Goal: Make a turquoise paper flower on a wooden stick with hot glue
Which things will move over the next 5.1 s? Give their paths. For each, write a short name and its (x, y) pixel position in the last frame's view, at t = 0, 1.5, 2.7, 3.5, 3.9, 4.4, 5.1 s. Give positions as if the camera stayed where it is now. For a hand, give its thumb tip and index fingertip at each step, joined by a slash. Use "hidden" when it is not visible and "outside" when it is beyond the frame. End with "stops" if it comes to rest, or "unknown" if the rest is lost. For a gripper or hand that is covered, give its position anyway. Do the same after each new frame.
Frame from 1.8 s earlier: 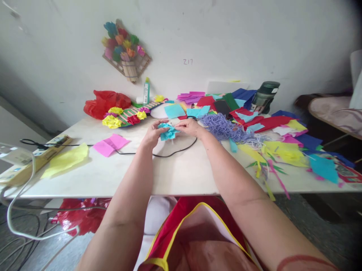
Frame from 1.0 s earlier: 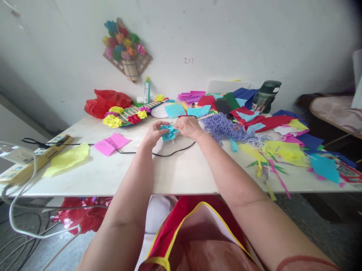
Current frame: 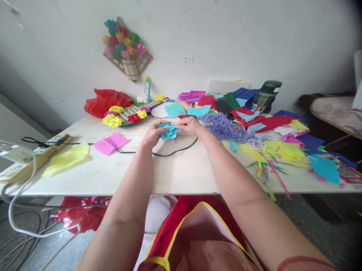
turquoise paper flower: (169, 132) (169, 132) (166, 129) (163, 127) (161, 127) (164, 128) (168, 131)
thin wooden stick: (191, 124) (184, 124) (176, 122) (172, 120) (171, 120) (176, 124) (179, 126)
white hot glue gun: (178, 135) (178, 135) (178, 135) (175, 131) (182, 126) (189, 114) (185, 118)
left hand: (169, 130)/(169, 124) (171, 128)/(169, 126) (167, 121)/(164, 123) (162, 117)/(158, 121) (160, 117)/(157, 121) (165, 119)/(160, 123) (170, 122)/(166, 125)
right hand: (175, 127)/(173, 127) (176, 127)/(174, 128) (178, 124)/(176, 123) (181, 136)/(178, 128) (185, 130)/(184, 127) (189, 125)/(190, 125) (186, 127)/(186, 125)

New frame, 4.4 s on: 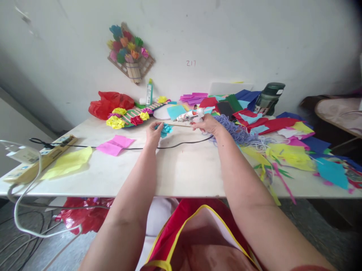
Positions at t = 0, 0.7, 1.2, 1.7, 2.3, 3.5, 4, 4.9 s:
turquoise paper flower: (166, 130) (170, 132) (170, 133) (170, 133) (170, 132) (155, 125) (163, 128) (171, 134)
thin wooden stick: (178, 126) (181, 128) (181, 129) (181, 129) (180, 128) (167, 115) (171, 120) (181, 126)
white hot glue gun: (191, 116) (187, 120) (186, 122) (185, 121) (185, 121) (180, 134) stops
left hand: (167, 121)/(163, 124) (172, 124)/(168, 126) (173, 123)/(169, 127) (173, 123)/(169, 127) (172, 123)/(169, 127) (151, 115)/(150, 121) (161, 118)/(159, 122) (173, 125)/(170, 127)
right hand: (191, 127)/(192, 127) (188, 129)/(188, 127) (185, 130)/(184, 126) (184, 130)/(184, 126) (184, 130)/(185, 125) (185, 136)/(180, 131) (177, 122)/(178, 122) (180, 128)/(185, 132)

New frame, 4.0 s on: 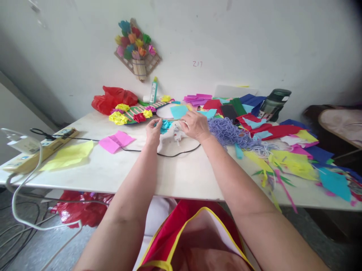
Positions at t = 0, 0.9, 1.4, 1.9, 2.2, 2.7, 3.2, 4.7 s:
turquoise paper flower: (165, 126) (173, 133) stops
thin wooden stick: (174, 120) (184, 126) (187, 126) (189, 127) (193, 127) (200, 127) (200, 127) (202, 125)
left hand: (165, 116)/(162, 121) (176, 125)/(173, 126) (177, 126)/(174, 127) (175, 129)/(174, 125) (175, 131)/(174, 126) (173, 131)/(173, 123) (174, 131)/(174, 127) (174, 132)/(175, 128)
right hand: (180, 122)/(181, 122) (183, 128)/(187, 133) (181, 128)/(177, 128) (181, 129)/(177, 127) unknown

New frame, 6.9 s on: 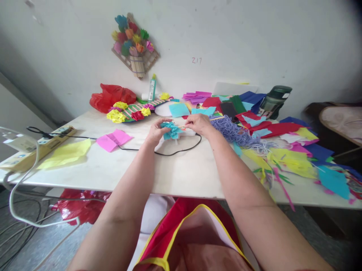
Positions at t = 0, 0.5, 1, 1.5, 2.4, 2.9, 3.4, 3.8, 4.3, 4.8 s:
thin wooden stick: (203, 121) (203, 120) (207, 121) (207, 123) (189, 123) (189, 120) (184, 120) (182, 121) (183, 121) (186, 119)
left hand: (172, 130)/(171, 121) (171, 129)/(170, 118) (170, 128)/(169, 118) (172, 128)/(170, 122) (171, 127)/(168, 115) (174, 129)/(170, 115) (176, 134)/(175, 119) stops
right hand: (185, 125)/(185, 126) (186, 124)/(185, 125) (189, 124)/(189, 124) (189, 125)/(189, 125) (181, 123)/(186, 130) (184, 123)/(185, 128) (181, 124)/(183, 127) (182, 127)/(178, 123) (182, 127)/(185, 127) (184, 125)/(185, 126)

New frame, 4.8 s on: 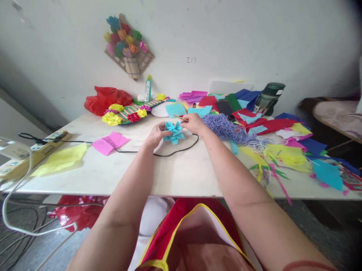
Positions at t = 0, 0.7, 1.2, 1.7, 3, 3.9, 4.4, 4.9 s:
right hand: (181, 125)/(182, 126) (179, 127)/(180, 127) (179, 128)/(185, 127) (179, 129)/(182, 128) (179, 131)/(181, 130) (178, 132)/(183, 131) stops

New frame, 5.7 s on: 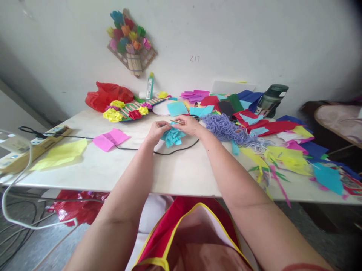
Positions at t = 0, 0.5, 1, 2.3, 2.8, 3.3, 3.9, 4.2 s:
thin wooden stick: (178, 123) (175, 123) (173, 123) (172, 125) stops
right hand: (173, 125)/(173, 123) (175, 122)/(177, 128) (176, 125)/(177, 130) (173, 128)/(170, 130) (174, 128)/(169, 128) (173, 128)/(167, 126) (174, 127)/(168, 126) (174, 125)/(175, 131)

